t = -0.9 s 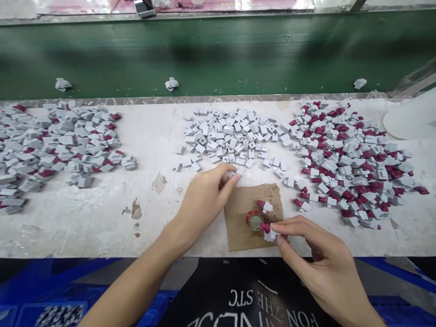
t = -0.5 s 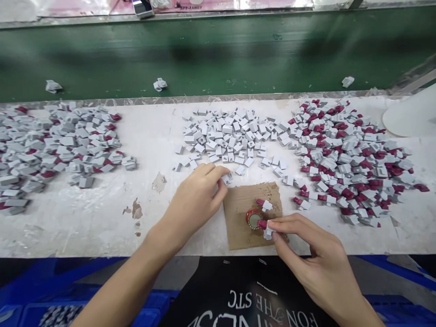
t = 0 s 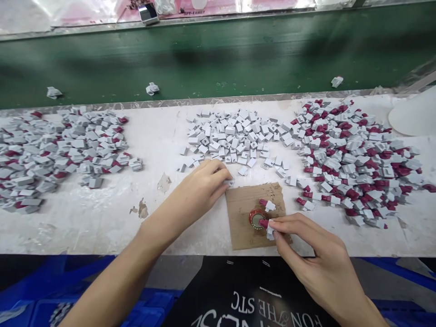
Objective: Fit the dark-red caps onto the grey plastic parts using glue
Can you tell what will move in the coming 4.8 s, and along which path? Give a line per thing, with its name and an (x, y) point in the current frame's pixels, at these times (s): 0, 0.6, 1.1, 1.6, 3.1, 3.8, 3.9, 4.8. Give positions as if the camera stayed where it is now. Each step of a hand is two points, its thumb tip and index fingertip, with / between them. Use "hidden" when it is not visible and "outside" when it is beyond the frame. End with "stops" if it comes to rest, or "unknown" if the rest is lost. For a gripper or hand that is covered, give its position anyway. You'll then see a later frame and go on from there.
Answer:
grey part with dark-red cap: (267, 224) (288, 209) (324, 157) (309, 168) (214, 70) stops
grey part with dark-red cap: (337, 82) (337, 82) (337, 82) (337, 82) (290, 207) (274, 216) (275, 215) (322, 168)
small grey plastic block: (236, 179) (245, 182) (301, 154) (300, 162) (209, 72) stops
small grey plastic block: hidden hidden hidden hidden hidden (261, 150) (260, 153) (309, 163)
left hand: (226, 184)/(229, 186) (254, 190)/(245, 181) (294, 172)/(288, 166) (299, 182)/(294, 175) (261, 147)/(265, 144) (266, 154)/(268, 150) (266, 159)/(265, 152) (306, 179)/(306, 173)
right hand: (278, 232)/(269, 231) (289, 215)/(287, 210) (310, 173)/(307, 171) (297, 178)/(294, 177) (292, 217)/(284, 211) (277, 229)/(267, 224) (279, 229)/(270, 223) (310, 182)/(312, 173)

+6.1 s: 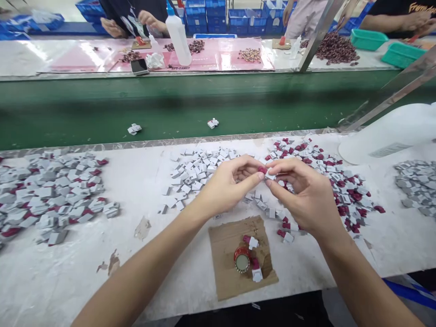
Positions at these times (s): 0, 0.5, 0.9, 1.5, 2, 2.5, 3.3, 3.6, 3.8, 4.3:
grey part with dark-red cap: (266, 172) (276, 217) (277, 246) (252, 269) (269, 252) (289, 216) (251, 142) (238, 123) (234, 124) (186, 138)
grey part with dark-red cap: hidden (333, 128) (333, 128) (333, 128) (333, 128) (333, 128) (333, 128) (269, 124) (261, 120) (270, 187)
small grey plastic block: hidden hidden hidden (254, 186) (249, 195) (273, 207) hidden hidden hidden (182, 140)
left hand: (268, 175)/(269, 172) (268, 216)/(276, 213) (242, 180)/(248, 177) (254, 189)/(254, 184) (257, 202)/(252, 195) (282, 215)/(282, 206) (252, 148)/(252, 146) (237, 127)/(234, 123) (238, 132)/(242, 120) (267, 187)/(266, 189)
right hand: (268, 180)/(268, 177) (279, 218)/(276, 214) (284, 251)/(278, 250) (263, 276)/(253, 278) (276, 255)/(273, 254) (296, 212)/(295, 207) (273, 144)/(275, 134) (263, 127)/(262, 123) (260, 128)/(259, 121) (271, 196)/(267, 185)

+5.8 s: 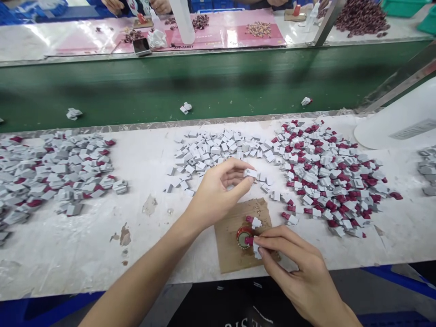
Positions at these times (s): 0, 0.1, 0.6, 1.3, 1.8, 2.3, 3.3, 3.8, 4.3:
grey part with dark-red cap: (252, 242) (253, 242) (306, 183) (290, 189) (247, 103) (225, 102) (99, 99) stops
grey part with dark-red cap: (306, 101) (306, 101) (306, 101) (306, 101) (263, 101) (277, 102) (287, 216) (254, 240) (263, 232)
small grey plastic block: (251, 174) (250, 173) (278, 182) (277, 189) hidden hidden (94, 101) stops
small grey plastic block: hidden hidden hidden hidden hidden hidden hidden (257, 180) (246, 182)
left hand: (256, 179)/(255, 172) (256, 178)/(253, 170) (291, 197)/(283, 183) (287, 198)/(284, 193) (246, 113)/(243, 107) (260, 111)/(267, 101) (248, 178)/(258, 175) (259, 185)/(255, 179) (257, 188)/(248, 180)
right hand: (264, 250)/(249, 246) (265, 249)/(252, 245) (306, 188)/(307, 182) (287, 195)/(285, 189) (262, 107)/(258, 95) (277, 111)/(279, 107) (289, 221)/(285, 220) (265, 247)/(256, 250) (272, 234)/(268, 236)

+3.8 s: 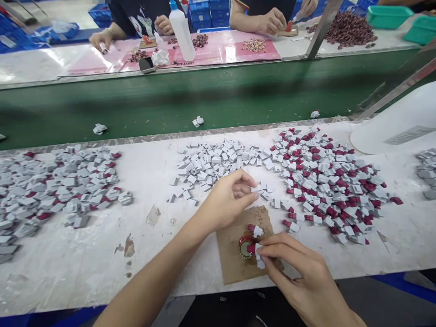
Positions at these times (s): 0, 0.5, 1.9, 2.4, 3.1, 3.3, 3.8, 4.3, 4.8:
grey part with dark-red cap: (254, 249) (262, 241) (265, 141) (243, 113) (221, 114) stops
grey part with dark-red cap: (315, 114) (315, 114) (315, 114) (260, 106) (270, 222) (269, 234) (258, 252) (259, 254) (251, 255)
small grey plastic block: (256, 189) (245, 191) (258, 141) (245, 132) (217, 115) stops
small grey plastic block: hidden hidden hidden hidden hidden hidden hidden (238, 196) (234, 207)
left hand: (259, 194)/(255, 187) (256, 197)/(248, 189) (262, 145)/(261, 142) (244, 120)/(243, 111) (269, 223)/(269, 228) (269, 235)/(268, 240) (234, 190)/(235, 189) (243, 195)/(244, 191) (242, 207)/(244, 199)
right hand: (266, 256)/(257, 259) (272, 243)/(269, 245) (276, 143)/(272, 137) (257, 114)/(257, 110) (276, 229)/(269, 217) (275, 238)/(268, 228) (269, 256)/(262, 259) (269, 258)/(263, 259) (264, 258)/(257, 262)

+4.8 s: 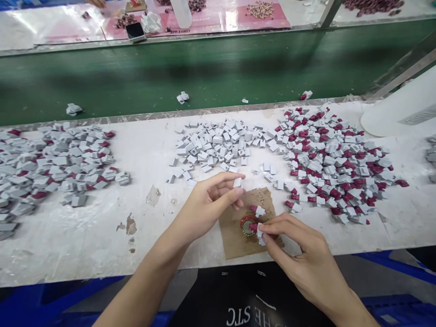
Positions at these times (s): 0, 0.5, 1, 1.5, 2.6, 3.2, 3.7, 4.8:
grey part with dark-red cap: (256, 229) (257, 229) (292, 186) (285, 182) (243, 90) (96, 88) stops
grey part with dark-red cap: (306, 94) (306, 94) (306, 94) (306, 94) (258, 73) (297, 144) (288, 206) (273, 215)
small grey plastic block: (238, 183) (232, 174) (262, 176) (273, 177) hidden (90, 90) stops
left hand: (245, 185)/(247, 179) (238, 174)/(242, 177) (274, 184)/(268, 177) (282, 184)/(277, 178) (238, 96)/(238, 90) (278, 160)/(282, 162) (246, 150)/(241, 147) (251, 174)/(240, 168)
right hand: (266, 235)/(260, 238) (266, 236)/(259, 238) (295, 189)/(298, 185) (291, 186)/(291, 181) (255, 81)/(255, 79) (289, 161)/(284, 154) (287, 211)/(281, 209) (277, 219)/(275, 216)

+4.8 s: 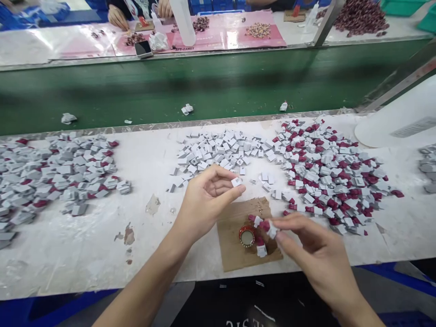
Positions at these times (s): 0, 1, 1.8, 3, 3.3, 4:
grey part with dark-red cap: (268, 228) (288, 190) (235, 98) (203, 102) stops
grey part with dark-red cap: (284, 107) (284, 107) (245, 105) (260, 242) (255, 241) (303, 196)
small grey plastic block: (236, 183) (276, 191) hidden (199, 104) stops
small grey plastic block: hidden hidden hidden (252, 180) (248, 186) (270, 185)
left hand: (249, 186)/(239, 179) (286, 210)/(274, 200) (233, 109)/(233, 106) (254, 183)/(253, 182) (259, 196)/(250, 185) (280, 192)/(273, 183)
right hand: (275, 230)/(273, 227) (281, 199)/(280, 197) (244, 109)/(245, 107) (269, 247)/(264, 252) (265, 247)/(258, 251) (308, 198)/(311, 197)

